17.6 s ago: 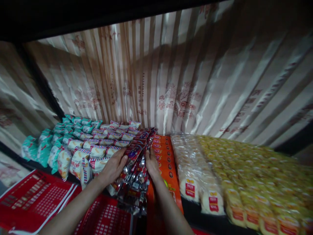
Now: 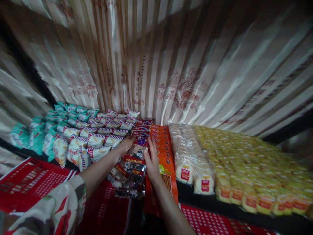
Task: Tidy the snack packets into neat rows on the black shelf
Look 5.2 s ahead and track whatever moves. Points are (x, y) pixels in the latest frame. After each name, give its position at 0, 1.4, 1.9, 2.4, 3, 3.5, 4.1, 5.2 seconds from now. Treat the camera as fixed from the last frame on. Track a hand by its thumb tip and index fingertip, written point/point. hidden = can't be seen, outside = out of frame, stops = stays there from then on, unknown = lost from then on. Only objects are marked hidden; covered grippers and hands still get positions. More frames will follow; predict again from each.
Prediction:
left hand: (137, 136)/(138, 138) (135, 137)/(135, 140) (133, 139)/(134, 139) (135, 138)/(134, 138) (140, 154)/(135, 142) (140, 154)/(136, 143) (141, 155)/(137, 142) (134, 147)/(133, 142)
right hand: (145, 150)/(149, 138) (135, 128)/(138, 125) (134, 131)/(137, 126) unknown

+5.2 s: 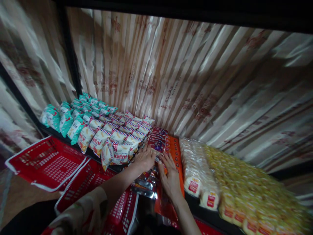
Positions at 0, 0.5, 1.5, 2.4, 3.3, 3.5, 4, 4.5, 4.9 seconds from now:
bunch of purple and silver foil snack packets: (152, 160) (150, 160) (150, 160) (150, 162) (147, 161) stops
left hand: (154, 151)/(151, 146) (151, 151)/(149, 146) (149, 151)/(147, 147) (148, 151)/(147, 146) (125, 174)/(128, 169) (124, 173)/(128, 169) (123, 173)/(127, 168) (124, 174)/(129, 170) (128, 177)/(134, 173)
right hand: (159, 163)/(158, 156) (155, 163)/(156, 155) (162, 171)/(166, 166) unknown

